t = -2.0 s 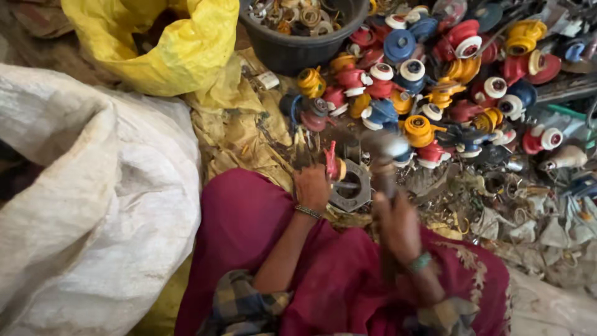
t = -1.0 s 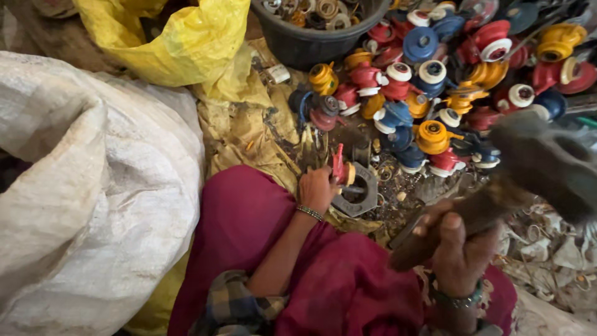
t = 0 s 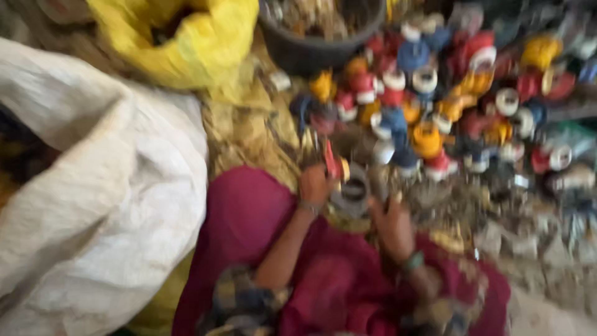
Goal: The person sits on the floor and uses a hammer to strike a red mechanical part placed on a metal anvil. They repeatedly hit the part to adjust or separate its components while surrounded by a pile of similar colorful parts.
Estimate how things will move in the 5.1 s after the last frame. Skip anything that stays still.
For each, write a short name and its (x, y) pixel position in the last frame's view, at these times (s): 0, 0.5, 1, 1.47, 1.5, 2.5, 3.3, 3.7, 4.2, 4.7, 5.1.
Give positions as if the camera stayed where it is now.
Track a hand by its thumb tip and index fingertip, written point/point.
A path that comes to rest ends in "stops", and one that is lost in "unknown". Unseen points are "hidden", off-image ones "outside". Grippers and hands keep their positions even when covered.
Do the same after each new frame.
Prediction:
wooden-handled hammer: (379, 182) (364, 185) (505, 189) (448, 171) (458, 176) (383, 188) (486, 175) (382, 192) (418, 192) (512, 201) (382, 188)
red gas regulator body: (332, 163) (332, 162) (330, 164) (325, 165) (326, 164) (331, 166) (330, 164) (332, 174) (333, 167) (330, 167) (324, 173)
cream plastic ring cap: (343, 169) (343, 170) (342, 169) (335, 175) (336, 175) (342, 173) (341, 173) (343, 181) (344, 175) (342, 175) (331, 188)
right hand: (369, 198)/(379, 200) (361, 195)/(373, 195) (412, 199)/(422, 183) (430, 191)/(435, 186) (434, 190)/(438, 186) (374, 200)/(383, 201) (452, 199)/(443, 194) (374, 201)/(385, 200) (383, 198)/(390, 189) (457, 208)/(450, 197) (379, 207)/(389, 202)

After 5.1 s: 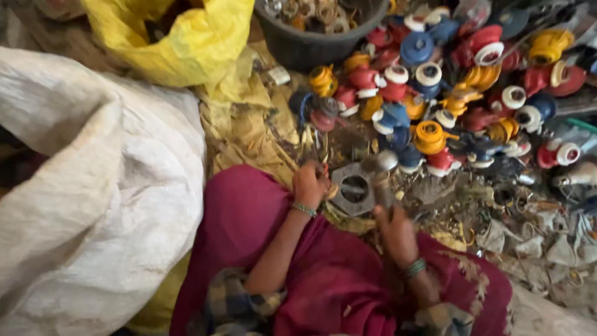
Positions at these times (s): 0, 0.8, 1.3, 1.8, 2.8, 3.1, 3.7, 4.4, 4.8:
wooden-handled hammer: (382, 191) (400, 224) (391, 216) (366, 216) (403, 239) (401, 238) (400, 245) stops
red gas regulator body: (324, 175) (331, 175) (336, 180) (335, 184) (337, 181) (333, 174) (332, 161) stops
cream plastic ring cap: (331, 190) (343, 176) (348, 185) (350, 187) (354, 193) (354, 193) (370, 182) hidden hidden
small metal coil spring: hidden hidden hidden hidden hidden hidden (354, 200) (354, 200) (360, 185)
left hand: (329, 174)/(322, 171) (333, 184)/(330, 161) (339, 182)/(329, 173) (341, 195)/(332, 193) (340, 185)/(333, 183) (343, 183)/(334, 182) (334, 164)/(328, 165) stops
right hand: (378, 210)/(389, 206) (393, 226)/(389, 232) (378, 230)/(383, 228) (365, 233)/(376, 227) (395, 232)/(395, 236) (393, 225)/(407, 212) (377, 184)/(386, 181) (383, 153)/(388, 145) (366, 178)/(362, 172)

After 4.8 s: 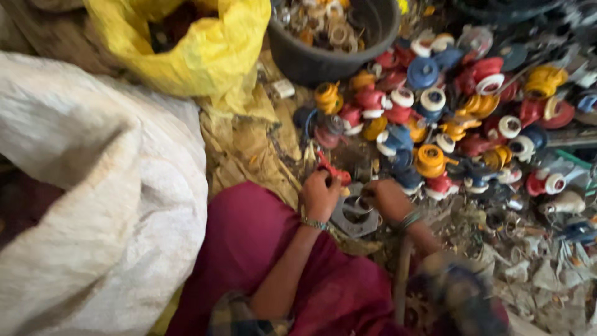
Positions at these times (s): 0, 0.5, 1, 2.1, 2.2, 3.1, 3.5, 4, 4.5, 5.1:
wooden-handled hammer: (405, 257) (405, 257) (405, 257) (405, 257) (405, 257) (387, 267) (392, 253) (394, 253) (384, 236) (357, 230)
red gas regulator body: (335, 173) (337, 177) (356, 194) (340, 203) (344, 208) (336, 199) (325, 192) (327, 189) (329, 196) (332, 193)
left hand: (342, 177)/(333, 177) (341, 182)/(334, 180) (351, 202)/(352, 199) (338, 186)/(338, 190) (340, 189)/(341, 193) (335, 195)/(327, 192) (330, 196)/(321, 182) (326, 184)/(321, 182) (328, 188)/(323, 184) (329, 195)/(327, 186)
right hand: (367, 195)/(363, 188) (495, 112)/(501, 99) (420, 254)/(423, 248) (390, 250)/(401, 234) (371, 250)/(391, 222) (378, 236)/(380, 228) (392, 251)/(396, 244) (391, 244)/(385, 248) (371, 256)/(386, 244) (351, 250)/(365, 234)

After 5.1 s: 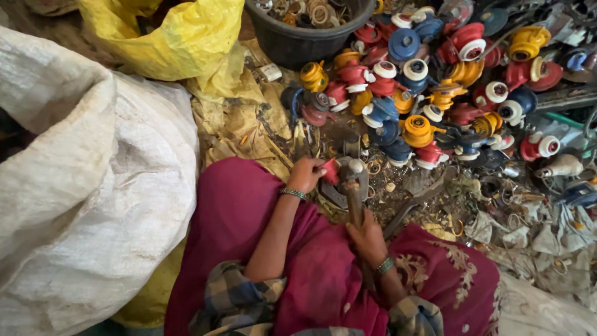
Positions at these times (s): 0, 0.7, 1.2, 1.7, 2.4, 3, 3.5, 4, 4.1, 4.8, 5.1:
wooden-handled hammer: (354, 203) (369, 194) (362, 201) (383, 200) (372, 195) (365, 203) (359, 210) (408, 214) (356, 212) (397, 226) (396, 231)
red gas regulator body: (329, 172) (330, 175) (322, 167) (326, 177) (325, 180) (321, 194) (325, 186) (323, 190) stops
left hand: (326, 173)/(325, 165) (325, 175)/(323, 166) (320, 169)/(313, 168) (319, 176)/(313, 173) (318, 175)/(311, 173) (318, 180)/(315, 175) (318, 184)/(311, 184) (317, 188)/(310, 184) (313, 185)/(309, 181) (305, 185)/(302, 184) (316, 184)/(314, 180)
right hand: (349, 223)/(362, 207) (360, 217)/(376, 203) (359, 220)/(371, 209) (368, 216)/(385, 207) (360, 203)/(377, 191) (360, 213)/(374, 199) (363, 227)/(374, 213) (383, 228)/(399, 215) (361, 228)/(371, 215) (391, 225)/(389, 227) (396, 220)/(391, 227)

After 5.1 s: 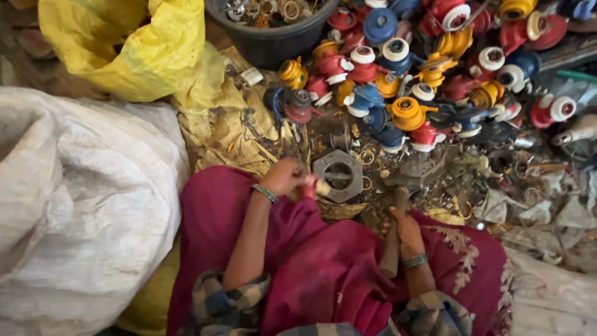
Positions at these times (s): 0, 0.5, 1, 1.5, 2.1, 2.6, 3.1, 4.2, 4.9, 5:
wooden-handled hammer: (397, 219) (399, 218) (395, 216) (391, 215) (349, 194) (406, 189) (385, 182) (408, 195) (345, 191) (346, 187)
red gas regulator body: (309, 187) (327, 164) (326, 159) (318, 164) (319, 168) (320, 167) (299, 159) (319, 161) (316, 167) (318, 168)
left hand: (305, 180)/(303, 175) (332, 172)/(319, 153) (311, 161)/(305, 161) (300, 168)/(294, 171) (302, 171)/(296, 174) (300, 171)/(295, 175) (295, 169)/(287, 171) (315, 152)/(312, 150) (309, 145)/(306, 156) (310, 145)/(306, 156)
right hand: (395, 208)/(392, 216) (394, 206)/(391, 215) (392, 207)/(387, 218) (380, 217)/(383, 217) (342, 212)/(356, 203) (370, 207)/(387, 199) (369, 204)/(386, 193) (391, 207)/(401, 201) (337, 212)/(353, 195) (338, 209)/(357, 191)

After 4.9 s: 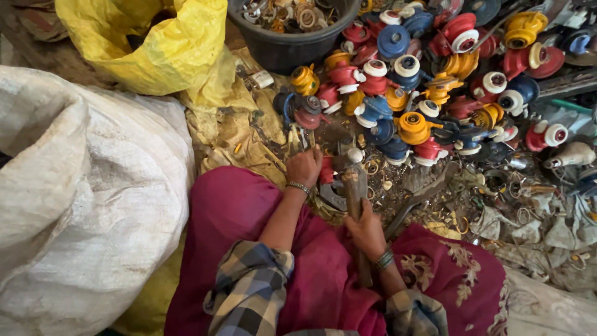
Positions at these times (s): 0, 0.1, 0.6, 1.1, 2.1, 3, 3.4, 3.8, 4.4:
wooden-handled hammer: (354, 194) (358, 190) (366, 202) (369, 184) (408, 172) (486, 193) (377, 191) (411, 229) (398, 253)
left hand: (320, 148)/(315, 159) (321, 149)/(315, 159) (314, 151)/(309, 166) (314, 150)/(309, 164) (319, 152)/(313, 167) (318, 154)/(315, 167) (322, 159)/(314, 170) (289, 133)/(297, 152) (291, 143)/(304, 146)
right hand: (347, 215)/(362, 198) (350, 211)/(368, 194) (354, 213)/(366, 209) (356, 209)/(374, 199) (383, 196)/(409, 182) (409, 200)/(427, 188) (371, 219)/(385, 215) (400, 247)/(403, 246) (395, 264)/(392, 267)

